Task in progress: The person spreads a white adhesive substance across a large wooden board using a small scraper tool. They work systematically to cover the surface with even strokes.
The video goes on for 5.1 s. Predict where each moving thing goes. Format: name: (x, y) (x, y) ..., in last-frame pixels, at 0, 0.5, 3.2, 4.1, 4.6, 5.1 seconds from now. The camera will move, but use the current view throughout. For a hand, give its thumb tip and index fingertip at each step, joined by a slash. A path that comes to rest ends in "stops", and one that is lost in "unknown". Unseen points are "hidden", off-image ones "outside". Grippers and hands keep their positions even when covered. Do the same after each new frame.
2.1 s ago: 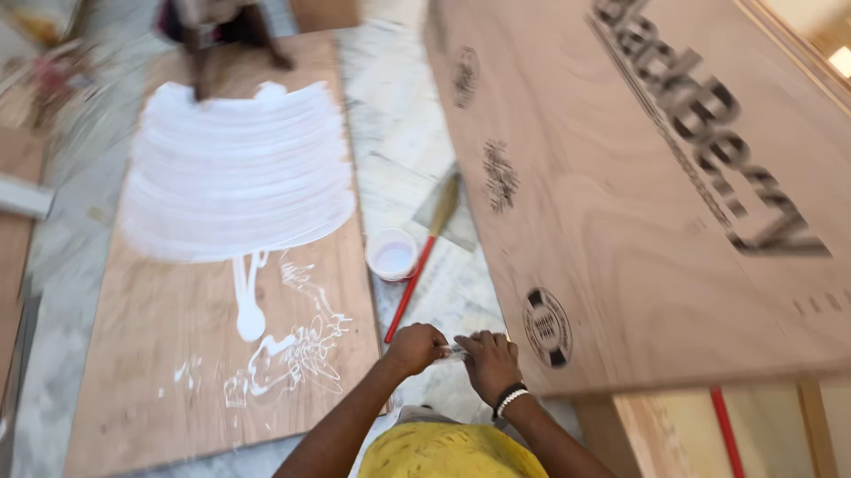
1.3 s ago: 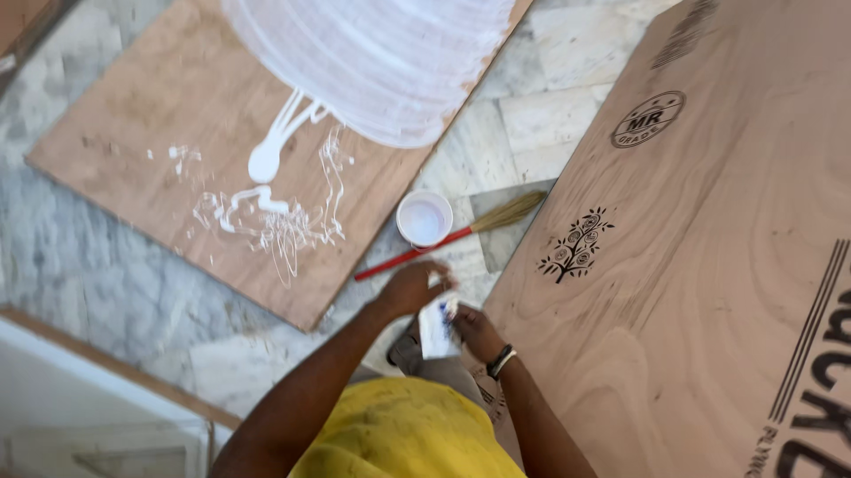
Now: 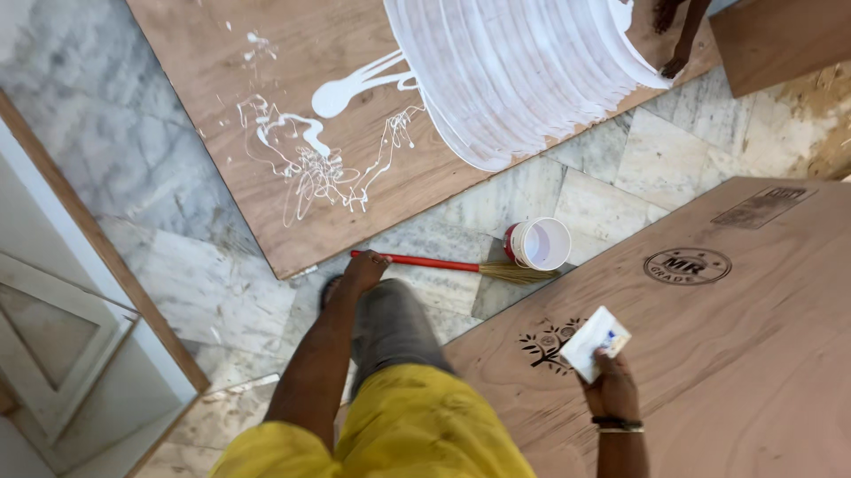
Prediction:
small white scraper card: (594, 343) (434, 208) hidden hidden (339, 73) (456, 99)
left hand: (388, 260)/(379, 264) (267, 279)/(262, 291) (229, 186)/(226, 193) (230, 188)/(234, 198) stops
right hand: (599, 348)/(597, 332) (439, 209)/(438, 210) unknown

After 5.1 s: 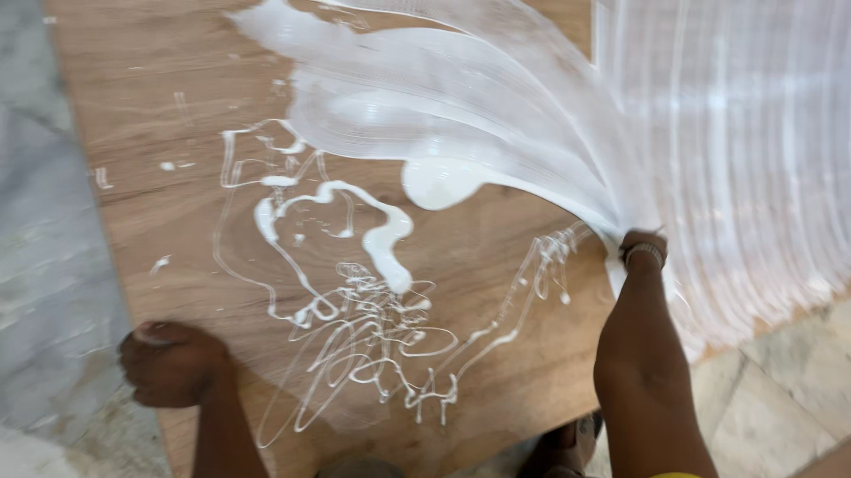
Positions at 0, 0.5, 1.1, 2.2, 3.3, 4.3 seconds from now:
small white scraper card: (648, 230) (249, 4) (603, 184) (231, 168) (211, 59) (575, 257)
left hand: (143, 332)/(135, 342) (136, 316)/(134, 330) (144, 320)/(137, 334) (148, 320)/(141, 332) (145, 320)/(136, 332) (155, 320)/(137, 339)
right hand: (627, 237)/(630, 244) (269, 40)/(279, 18) (568, 217)/(587, 208) (239, 195)/(210, 164) (231, 81)/(234, 57) (571, 276)/(576, 272)

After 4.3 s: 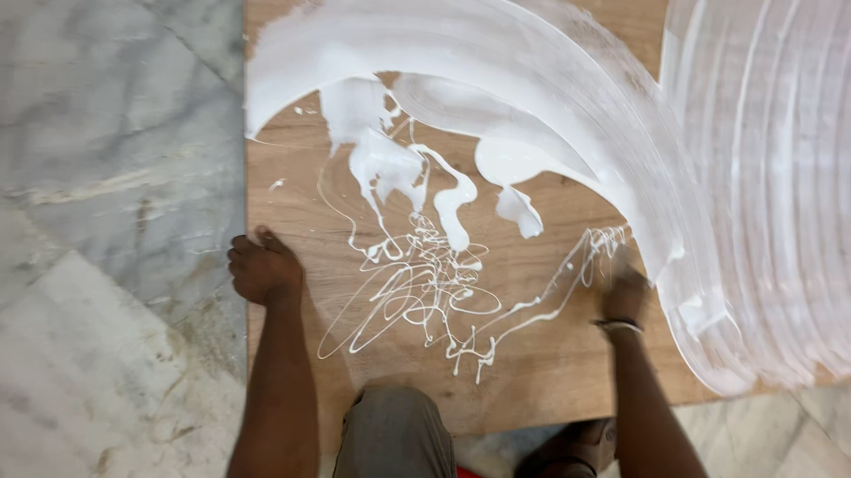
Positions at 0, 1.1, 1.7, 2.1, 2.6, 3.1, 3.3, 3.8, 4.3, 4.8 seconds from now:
small white scraper card: (622, 259) (222, 197) (692, 286) (598, 121) (193, 229) (580, 272) (646, 291) (604, 131) (206, 244) (526, 308)
left hand: (261, 224)/(243, 238) (241, 279)/(251, 299) (241, 279)/(248, 300) (240, 277)/(247, 295) (245, 280)/(247, 295) (242, 278)/(249, 300) (241, 279)/(248, 302) (241, 279)/(248, 299) stops
right hand: (616, 277)/(621, 275) (276, 208)/(251, 183) (674, 280)/(687, 271) (591, 127)/(609, 104) (235, 221)/(219, 205) (579, 293)/(586, 274) (616, 303)/(621, 288) (600, 144)/(611, 126) (246, 257)/(227, 225) (555, 317)/(551, 292)

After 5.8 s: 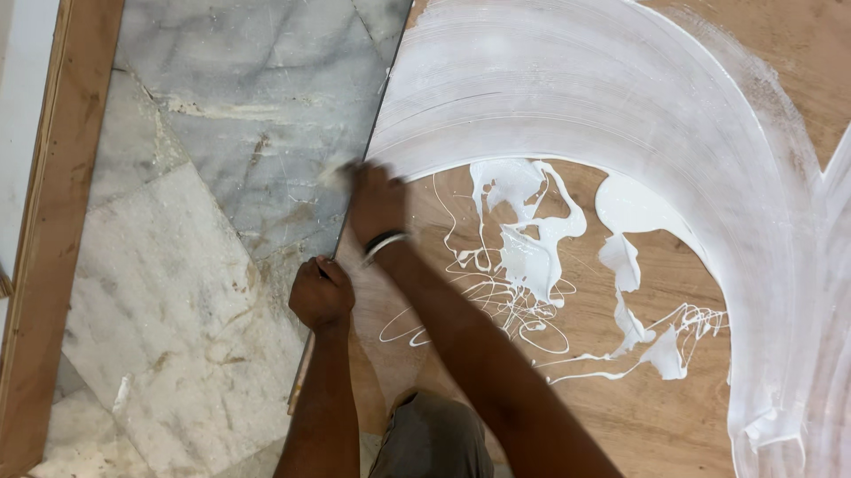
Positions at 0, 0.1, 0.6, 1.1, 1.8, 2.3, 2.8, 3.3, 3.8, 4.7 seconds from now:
small white scraper card: (339, 173) (300, 222) (575, 366) (768, 454) (424, 157) (694, 276) (722, 343) (320, 209) (571, 337) (514, 144)
left hand: (323, 258)/(326, 267) (326, 259)/(326, 269) (327, 251)/(325, 271) (312, 328)/(311, 342) (314, 326)/(312, 335) (316, 326)/(314, 342) (315, 329)/(311, 342) (318, 327)/(314, 334) stops
right hand: (369, 195)/(369, 168) (340, 239)/(328, 216) (590, 395)/(595, 368) (760, 465)/(775, 454) (451, 166)/(454, 152) (707, 291)/(683, 280) (721, 342)/(721, 347) (350, 220)/(349, 194) (580, 362)/(579, 335) (521, 158)/(540, 147)

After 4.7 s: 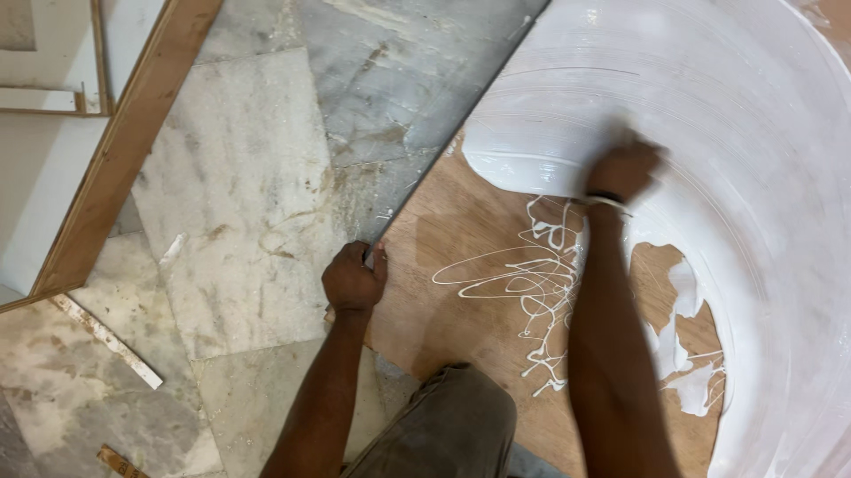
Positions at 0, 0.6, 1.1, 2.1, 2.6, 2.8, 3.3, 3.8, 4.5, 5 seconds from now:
small white scraper card: (617, 133) (583, 300) outside (523, 294) outside outside (530, 140) (509, 322) outside (518, 160)
left hand: (379, 243)/(369, 250) (383, 244)/(371, 250) (380, 243)/(368, 252) (369, 244)/(367, 245) (365, 253)/(354, 264) (367, 256)/(357, 271) (363, 257)/(359, 264) (365, 258)/(359, 268) stops
right hand: (619, 149)/(642, 144) (574, 321)/(582, 293) (748, 457)/(780, 460) (526, 319)/(524, 297) outside (760, 462)/(762, 462) (544, 165)/(547, 141) (522, 348)/(522, 320) (734, 472)/outside (544, 176)/(546, 166)

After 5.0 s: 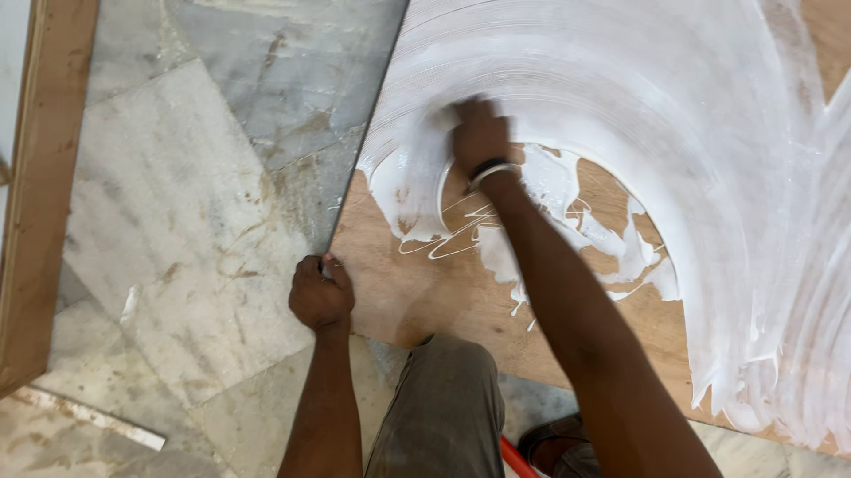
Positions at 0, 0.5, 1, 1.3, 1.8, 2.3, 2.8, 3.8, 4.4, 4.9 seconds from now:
small white scraper card: (445, 116) (670, 299) (612, 390) (783, 380) (654, 368) (743, 370) (709, 379) (697, 414) (764, 404) (759, 228)
left hand: (329, 250)/(325, 261) (322, 248)/(318, 266) (321, 256)/(307, 260) (448, 315)/(441, 298) (498, 369)/(484, 346) (504, 361)/(490, 343) (502, 364)/(490, 344) (500, 363)/(488, 342) (501, 363)/(491, 341) (503, 358)/(499, 352)
right hand: (474, 123)/(473, 114) (679, 306)/(669, 289) (621, 405)/(612, 376) (796, 410)/(782, 377) (649, 386)/(652, 369) (732, 378)/(745, 367) (695, 398)/(706, 382) (688, 429)/(699, 412) (750, 410)/(754, 412) (735, 236)/(739, 242)

